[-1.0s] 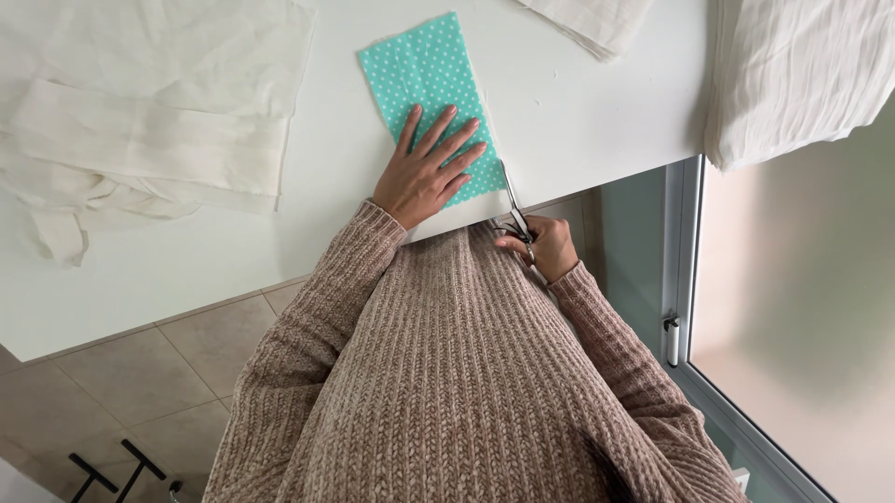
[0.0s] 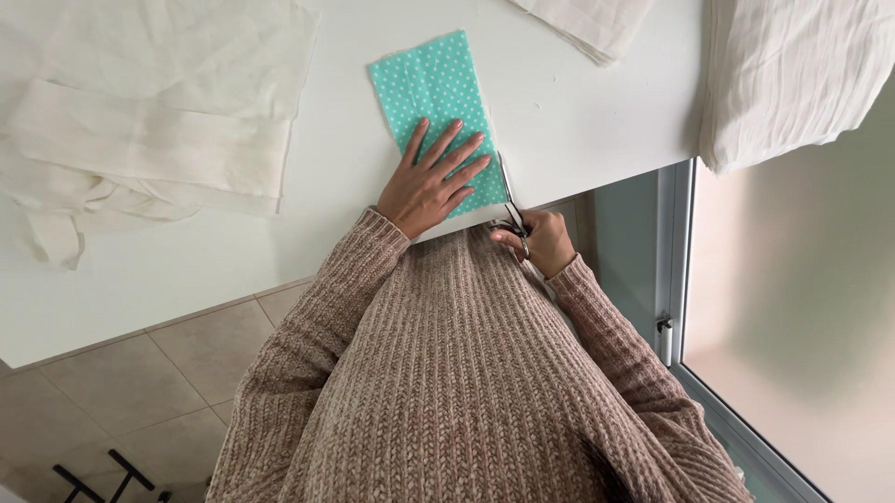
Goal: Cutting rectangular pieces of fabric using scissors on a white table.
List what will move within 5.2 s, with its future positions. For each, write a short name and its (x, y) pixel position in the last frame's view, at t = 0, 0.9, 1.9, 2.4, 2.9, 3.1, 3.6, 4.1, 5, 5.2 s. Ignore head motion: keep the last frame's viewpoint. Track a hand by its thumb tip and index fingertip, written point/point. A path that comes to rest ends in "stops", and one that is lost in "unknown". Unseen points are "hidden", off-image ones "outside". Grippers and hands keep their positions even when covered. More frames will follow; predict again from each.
teal polka-dot fabric with white backing: (438, 126) (440, 123) (442, 121) (446, 124) (452, 126) (452, 130) (451, 127) (442, 134) (360, 103) (404, 37)
metal scissors: (516, 212) (507, 192) (503, 169) (505, 162) (553, 142) (571, 147) (596, 89) outside (590, 90) (590, 90)
thin white fabric strip: hidden hidden hidden hidden (515, 120) (512, 121) (536, 150) hidden hidden hidden
left hand: (474, 183)/(490, 155) (476, 182)/(491, 153) (472, 173)/(487, 149) (468, 168)/(479, 157) (462, 165)/(476, 158) (458, 165)/(476, 159) (454, 168)/(475, 157) (440, 99)/(420, 17) (347, 78)/(348, 5) outside
right hand: (492, 235)/(512, 242) (485, 216)/(505, 228) (482, 193)/(500, 207) (481, 185)/(500, 201) (521, 154)/(533, 156) (541, 147)/(555, 140) (594, 97)/(588, 95) outside (415, 146)/(424, 121) (487, 81)/(499, 70)

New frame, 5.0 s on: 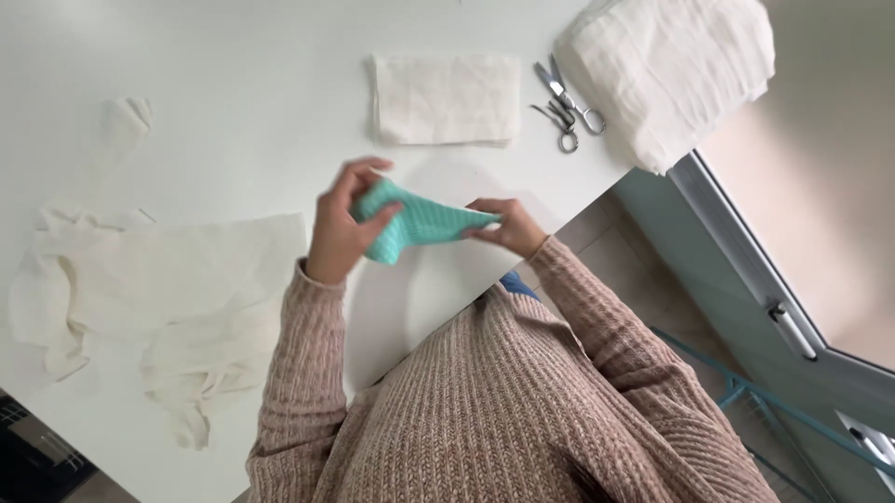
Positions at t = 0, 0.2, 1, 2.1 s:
teal polka-dot fabric with white backing: (420, 219) (428, 165) (443, 163) (426, 143)
left hand: (407, 203)/(391, 162) (388, 147)/(362, 111) (395, 174)/(366, 135) (489, 184)/(488, 166)
right hand: (468, 232)/(465, 212) (495, 163)/(499, 152) (499, 157)/(506, 134) (495, 186)/(508, 133)

